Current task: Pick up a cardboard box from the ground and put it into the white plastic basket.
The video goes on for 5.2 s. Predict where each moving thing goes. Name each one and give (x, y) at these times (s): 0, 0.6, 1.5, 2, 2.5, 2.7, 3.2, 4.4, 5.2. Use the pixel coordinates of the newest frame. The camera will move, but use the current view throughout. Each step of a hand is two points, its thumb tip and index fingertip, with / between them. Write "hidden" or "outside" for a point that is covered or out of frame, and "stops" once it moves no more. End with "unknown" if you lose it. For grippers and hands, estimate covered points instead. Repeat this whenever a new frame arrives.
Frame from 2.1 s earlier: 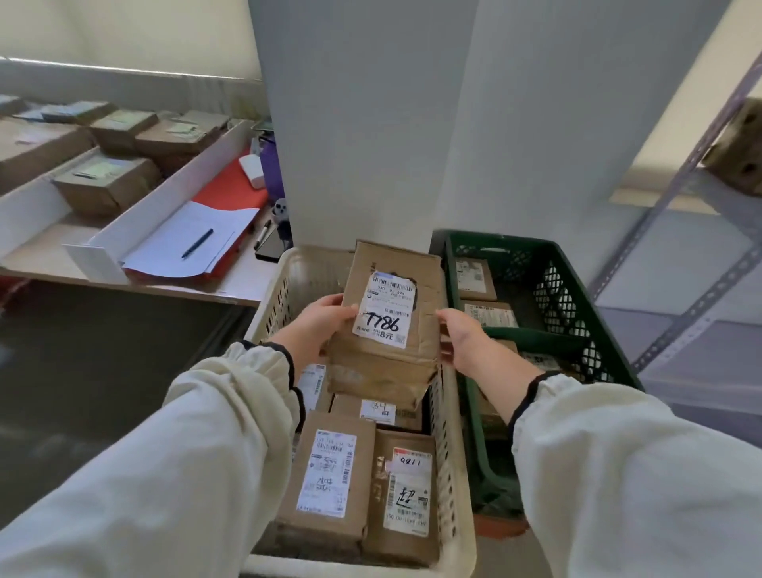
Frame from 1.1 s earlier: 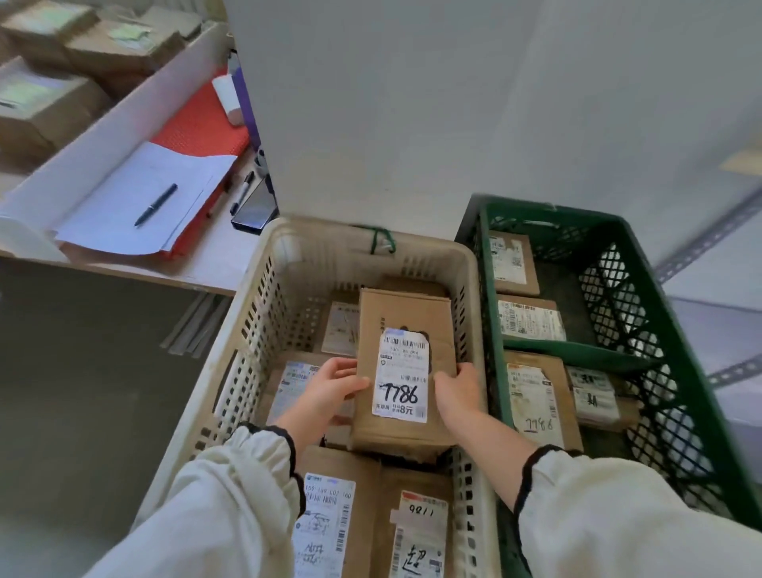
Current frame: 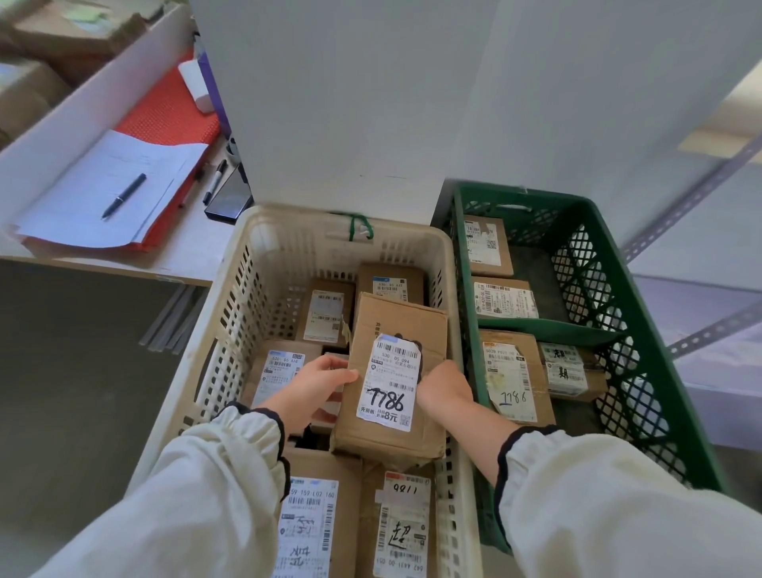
large cardboard box with torn white 7786 label: (394, 378) (388, 378) (388, 402) hidden hidden hidden hidden hidden hidden
left hand: (358, 371)/(356, 367) (349, 372)/(348, 368) (254, 325)/(252, 323) unknown
right hand: (437, 375)/(447, 368) (423, 370)/(444, 330) (358, 312)/(359, 318) unknown

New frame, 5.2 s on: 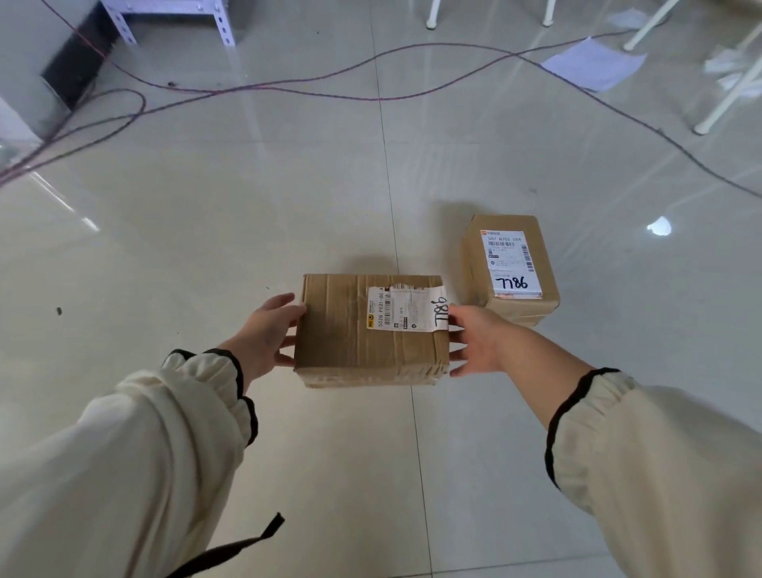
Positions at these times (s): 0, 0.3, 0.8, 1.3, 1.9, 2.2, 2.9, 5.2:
creased cardboard box with yellow-marked 7786 label: (373, 328) (372, 328) (371, 335) (369, 338) (375, 322) (371, 213) hidden hidden
left hand: (307, 308)/(299, 300) (289, 321)/(299, 382) (285, 316)/(299, 366) (324, 304)/(332, 331) (344, 314)/(340, 316) (318, 204)/(305, 209) unknown
right hand: (439, 310)/(427, 325) (462, 280)/(451, 291) (451, 262)/(435, 278) (423, 303)/(414, 327) (415, 312)/(405, 316) (435, 213)/(427, 221) unknown

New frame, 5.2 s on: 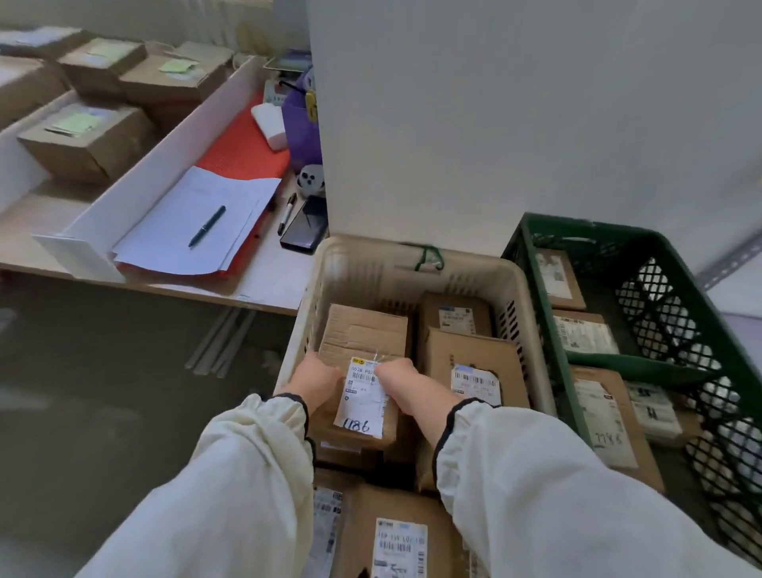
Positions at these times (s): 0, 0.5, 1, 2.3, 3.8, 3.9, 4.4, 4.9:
creased cardboard box with yellow-marked 7786 label: (360, 375) (351, 397) (358, 399) hidden hidden hidden hidden hidden
left hand: (343, 367)/(336, 356) (323, 397)/(313, 387) (332, 357)/(329, 358) unknown

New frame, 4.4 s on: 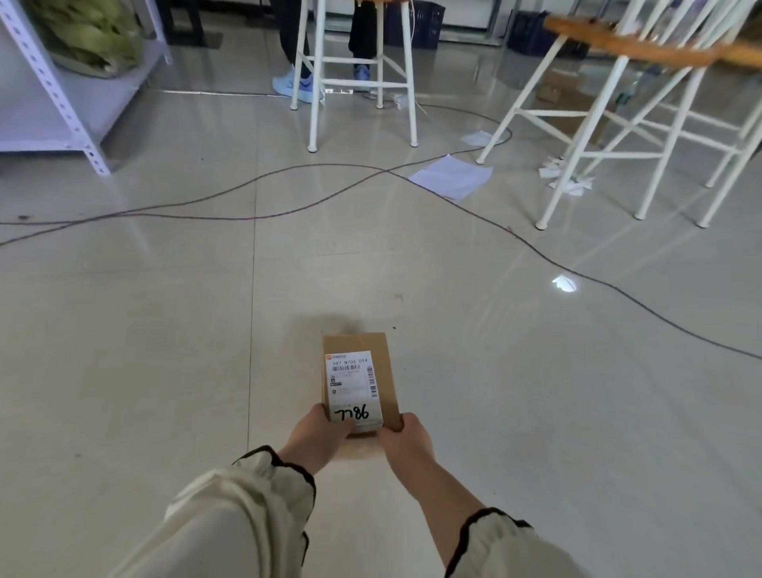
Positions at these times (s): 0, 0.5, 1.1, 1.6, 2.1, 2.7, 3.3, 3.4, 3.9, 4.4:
small cardboard box with orange-marked 7786 label: (360, 386) (391, 319) hidden hidden hidden hidden hidden hidden hidden hidden
left hand: (350, 421)/(341, 413) (376, 351)/(378, 326) unknown
right hand: (381, 429)/(386, 422) (427, 367)/(442, 375) unknown

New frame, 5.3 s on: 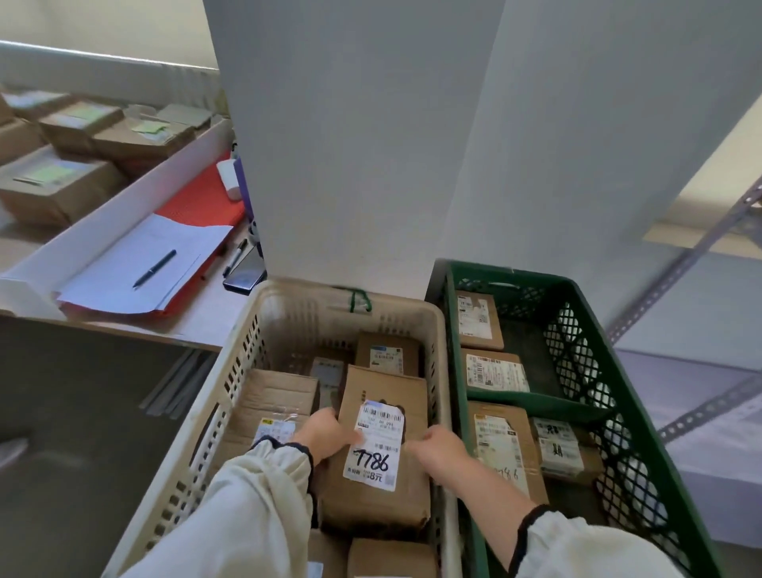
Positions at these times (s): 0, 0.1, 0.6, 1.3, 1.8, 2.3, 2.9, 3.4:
creased cardboard box with yellow-marked 7786 label: (269, 417) (269, 417) (269, 417) (287, 435) (282, 432) (287, 443) stops
left hand: (363, 433)/(349, 426) (369, 431)/(354, 420) (343, 408)/(336, 412) (264, 431)/(253, 419) (249, 435)/(251, 432) (272, 563)/(261, 572) (312, 344)/(323, 341) (522, 423)/(507, 423)
right hand: (406, 441)/(420, 436) (411, 439)/(418, 438) (411, 430)/(417, 437) (282, 432)/(272, 445) (278, 446)/(281, 458) outside (399, 397)/(395, 400) (540, 440)/(539, 461)

